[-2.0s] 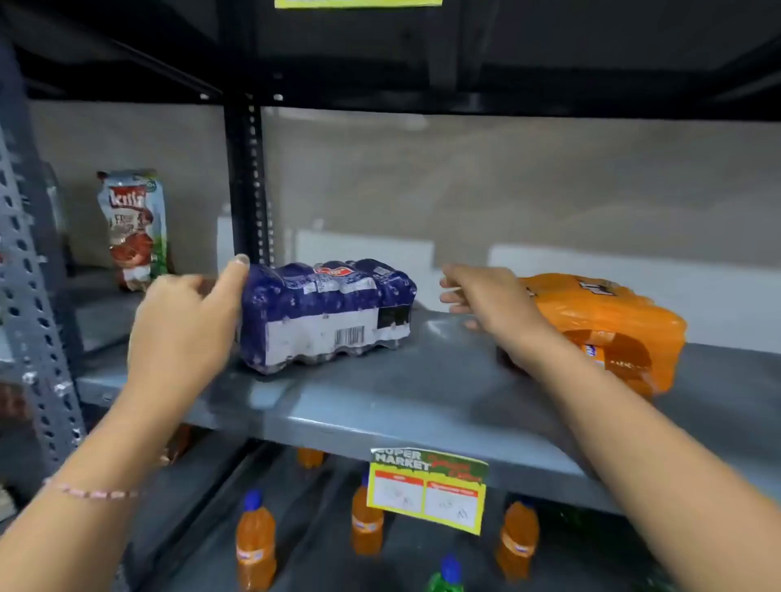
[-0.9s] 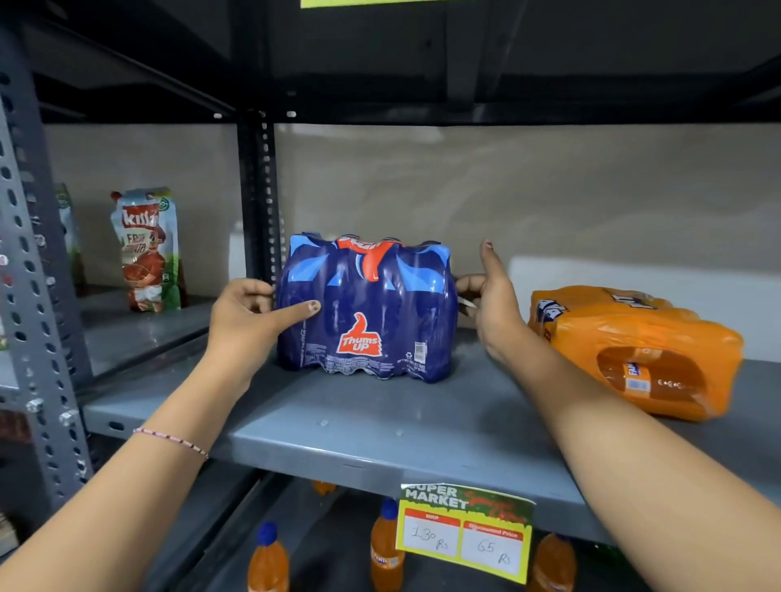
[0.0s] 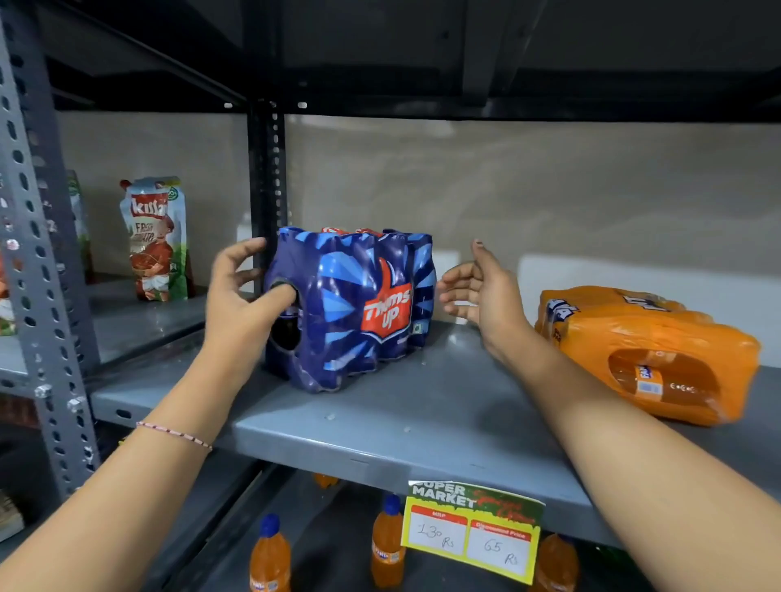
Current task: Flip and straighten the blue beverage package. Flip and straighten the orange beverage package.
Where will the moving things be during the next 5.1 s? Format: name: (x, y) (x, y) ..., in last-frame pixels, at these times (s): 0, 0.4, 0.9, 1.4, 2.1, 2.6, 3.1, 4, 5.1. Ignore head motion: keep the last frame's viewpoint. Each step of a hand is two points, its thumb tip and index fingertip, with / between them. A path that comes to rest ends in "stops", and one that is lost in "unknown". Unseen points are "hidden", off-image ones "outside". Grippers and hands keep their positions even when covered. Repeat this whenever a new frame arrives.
blue Thums Up bottle pack: (350, 308) (351, 297) (360, 310) (363, 324) (322, 325) stops
orange Fanta bottle pack: (647, 354) (647, 354) (647, 354) (647, 354) (626, 356) (625, 353) (616, 322) (645, 342) (623, 311)
left hand: (292, 290)/(269, 245) (258, 254)/(277, 280) (297, 298)/(273, 299) (298, 314)/(279, 308) (644, 353)/(645, 379) (620, 306)/(577, 312) (578, 350)/(534, 289) (682, 338)/(585, 278) (552, 302)/(561, 298)
right hand: (469, 244)/(445, 281) (422, 270)/(410, 297) (410, 330)/(416, 332) (426, 350)/(429, 347) (587, 290)/(608, 289) (625, 285)/(640, 318) (716, 273)/(688, 321) (745, 272)/(642, 324) (670, 260)/(619, 284)

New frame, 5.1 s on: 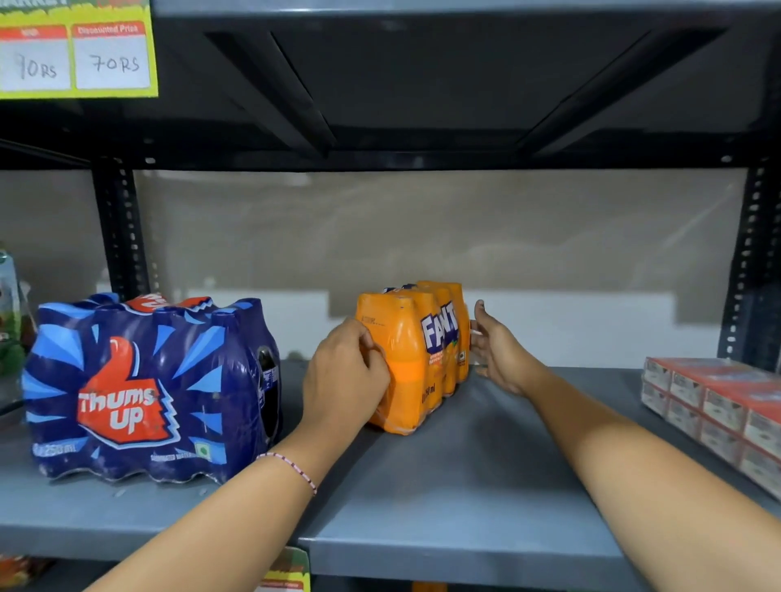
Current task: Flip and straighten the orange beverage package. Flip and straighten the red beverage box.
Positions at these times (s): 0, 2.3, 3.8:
orange Fanta bottle pack: (415, 355) (571, 471) (571, 471)
red Maaza carton pack: (720, 413) (755, 444) (726, 446)
left hand: (364, 351)/(369, 348) (639, 419)/(617, 335) (684, 328)/(672, 397)
right hand: (478, 300)/(455, 321) (683, 371)/(742, 387) (692, 471)/(745, 404)

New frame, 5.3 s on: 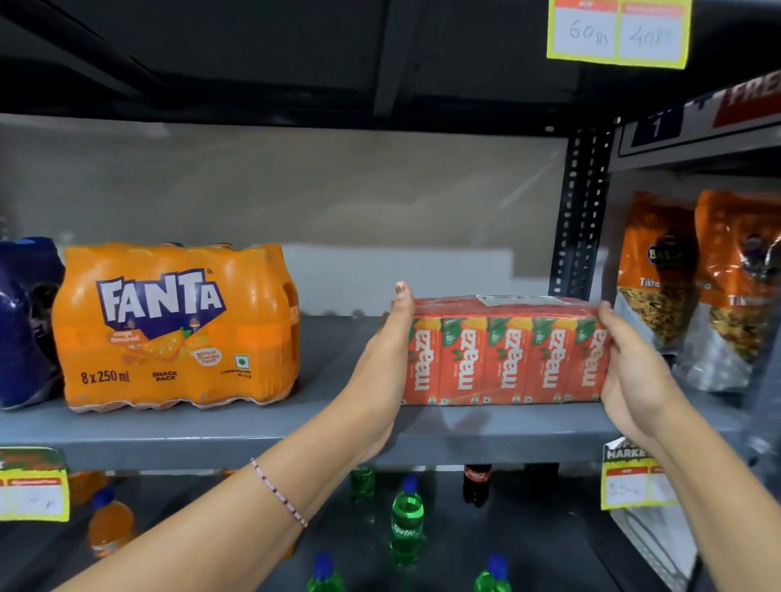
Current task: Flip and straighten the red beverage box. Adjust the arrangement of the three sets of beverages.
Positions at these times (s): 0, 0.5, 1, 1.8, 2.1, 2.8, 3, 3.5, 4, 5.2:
blue Thums Up bottle pack: (27, 322) (27, 322) (27, 322) (27, 322) (27, 322) outside outside (24, 318) (16, 322) (16, 322)
orange Fanta bottle pack: (177, 325) (177, 325) (180, 320) (280, 321) stops
red Maaza carton pack: (505, 352) (512, 353) (537, 356) stops
left hand: (414, 290)/(455, 318) (277, 257)/(291, 252) (105, 348)/(117, 307) (227, 347)/(220, 316) unknown
right hand: (599, 302)/(558, 307) (623, 302)/(580, 310) (396, 366)/(364, 361) (384, 386)/(380, 335) (366, 385)/(372, 328) (3, 391)/(55, 333) (54, 365)/(66, 310) (111, 351)/(136, 319) (249, 355)/(240, 326) (343, 378)/(372, 341)

